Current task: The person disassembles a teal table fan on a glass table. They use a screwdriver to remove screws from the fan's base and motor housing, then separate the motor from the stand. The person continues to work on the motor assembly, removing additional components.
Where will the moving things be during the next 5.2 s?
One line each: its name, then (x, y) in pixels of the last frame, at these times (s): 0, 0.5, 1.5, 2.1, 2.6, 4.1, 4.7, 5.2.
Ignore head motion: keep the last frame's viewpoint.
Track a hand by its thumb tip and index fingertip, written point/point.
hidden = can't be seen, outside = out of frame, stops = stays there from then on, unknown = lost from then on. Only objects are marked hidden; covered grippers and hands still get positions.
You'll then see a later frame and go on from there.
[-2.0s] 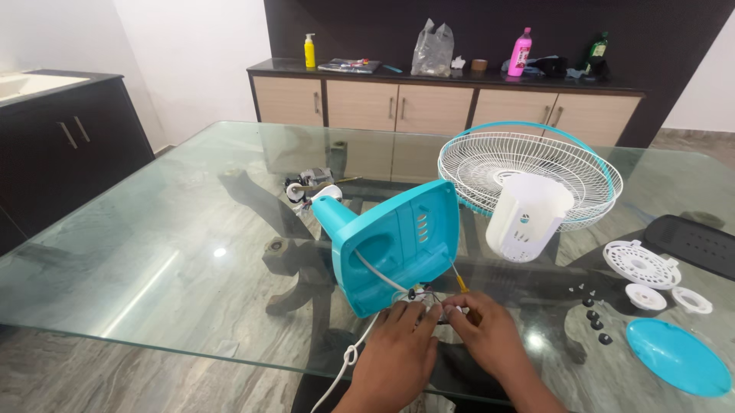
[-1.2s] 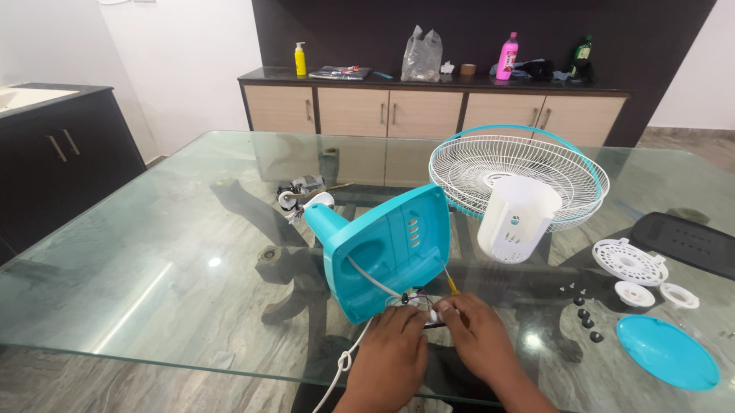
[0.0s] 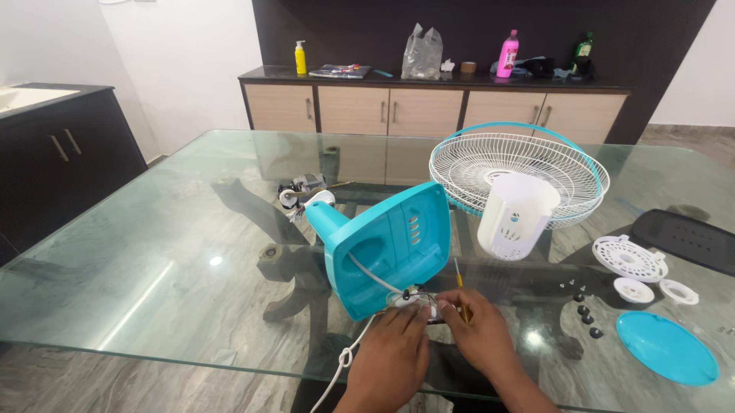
left hand: (425, 339)/(425, 307) (421, 337)/(421, 308) (421, 337)/(424, 315) (426, 346)/(434, 315) (424, 341)/(427, 314) (426, 342)/(426, 313) (429, 349)/(438, 308) (432, 345)/(415, 291)

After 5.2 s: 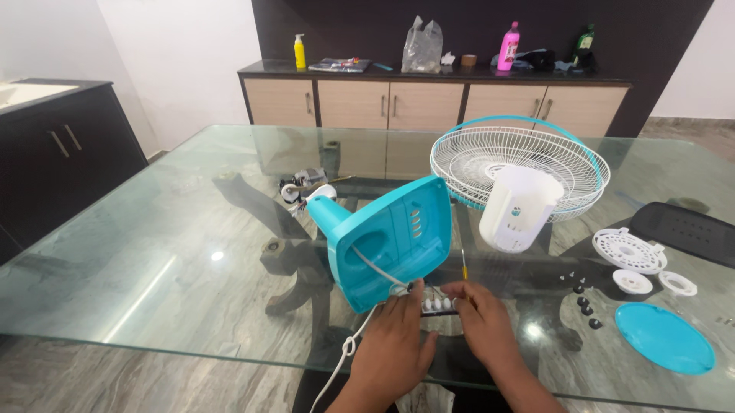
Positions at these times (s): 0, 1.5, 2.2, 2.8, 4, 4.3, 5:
left hand: (434, 336)/(418, 283) (431, 337)/(432, 299) (430, 335)/(432, 301) (431, 336)/(423, 293) (432, 337)/(428, 297) (432, 337)/(438, 301) (431, 337)/(435, 290)

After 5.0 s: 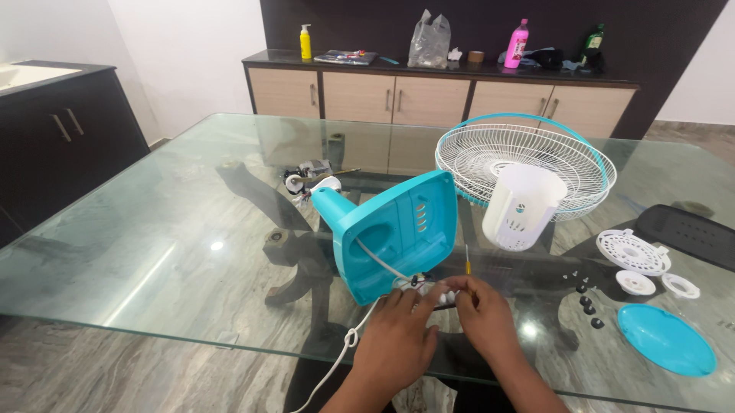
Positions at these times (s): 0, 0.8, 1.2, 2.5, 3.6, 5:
teal fan stand with motor: (378, 232) (378, 232) (378, 232) (378, 232) (362, 210) (380, 201)
yellow screwdriver: (469, 267) (469, 268) (482, 270) (484, 276) (430, 218) (466, 207)
push-button switch block with wires: (441, 298) (440, 298) (439, 299) (446, 288) (376, 266) (401, 241)
left hand: (432, 332)/(437, 285) (432, 329)/(433, 297) (433, 333)/(420, 284) (289, 206)/(301, 223) (315, 194)/(318, 185) (292, 186)/(315, 176)
right hand: (464, 296)/(453, 285) (455, 288)/(452, 286) (456, 287)/(458, 281) (451, 286)/(467, 269) (399, 225)/(413, 215) (443, 218)/(437, 227)

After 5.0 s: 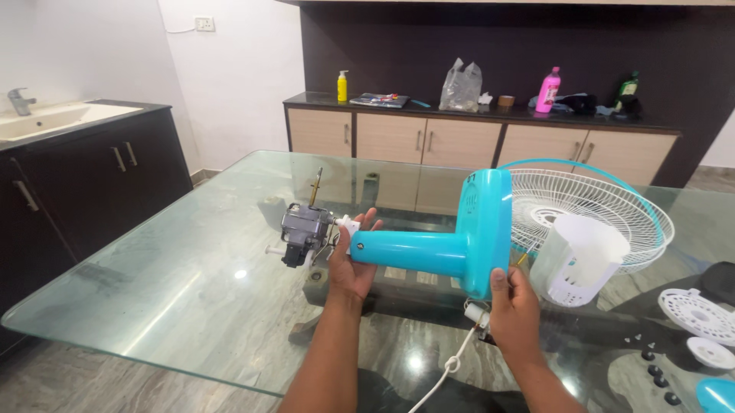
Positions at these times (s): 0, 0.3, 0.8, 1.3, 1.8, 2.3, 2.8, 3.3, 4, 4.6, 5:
teal fan stand with motor: (434, 250) (437, 253) (410, 237) (408, 232) (423, 235) (427, 240) stops
yellow screwdriver: (521, 260) (530, 261) (544, 266) (423, 289) (389, 282) (384, 283) (382, 281) (384, 282) (380, 273) (389, 279) (383, 273)
left hand: (339, 227)/(361, 219) (354, 228)/(370, 217) (342, 235)/(343, 225) (346, 239)/(339, 224) (355, 250)/(352, 233) (362, 250)/(360, 234) stops
right hand: (497, 271)/(489, 279) (505, 271)/(496, 272) (504, 272)/(516, 256) (423, 307)/(423, 283) (401, 288)/(386, 286) (397, 288)/(379, 288) (394, 282)/(381, 294) (396, 280)/(385, 293) (384, 278)/(393, 294) (391, 272)/(380, 286) (391, 275)/(379, 282)

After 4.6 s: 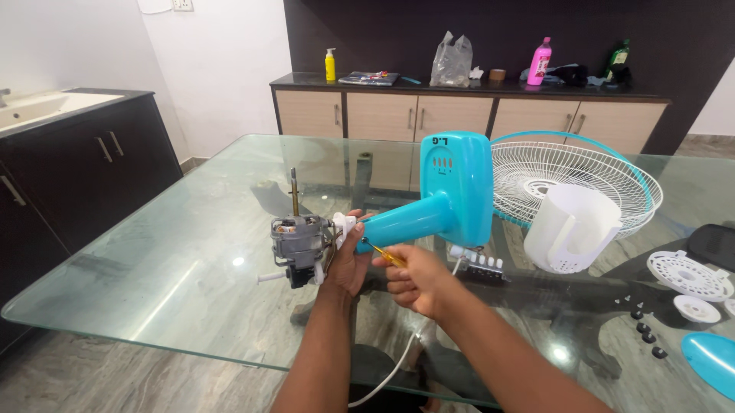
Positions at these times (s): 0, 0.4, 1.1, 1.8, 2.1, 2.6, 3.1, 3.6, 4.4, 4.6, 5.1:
right hand: (387, 248)/(377, 262) (387, 251)/(375, 258) (385, 252)/(369, 262) (381, 255)/(386, 262) (380, 259)/(384, 257) (377, 257)/(382, 247) (369, 267)/(376, 256) (379, 269)/(382, 255) stops

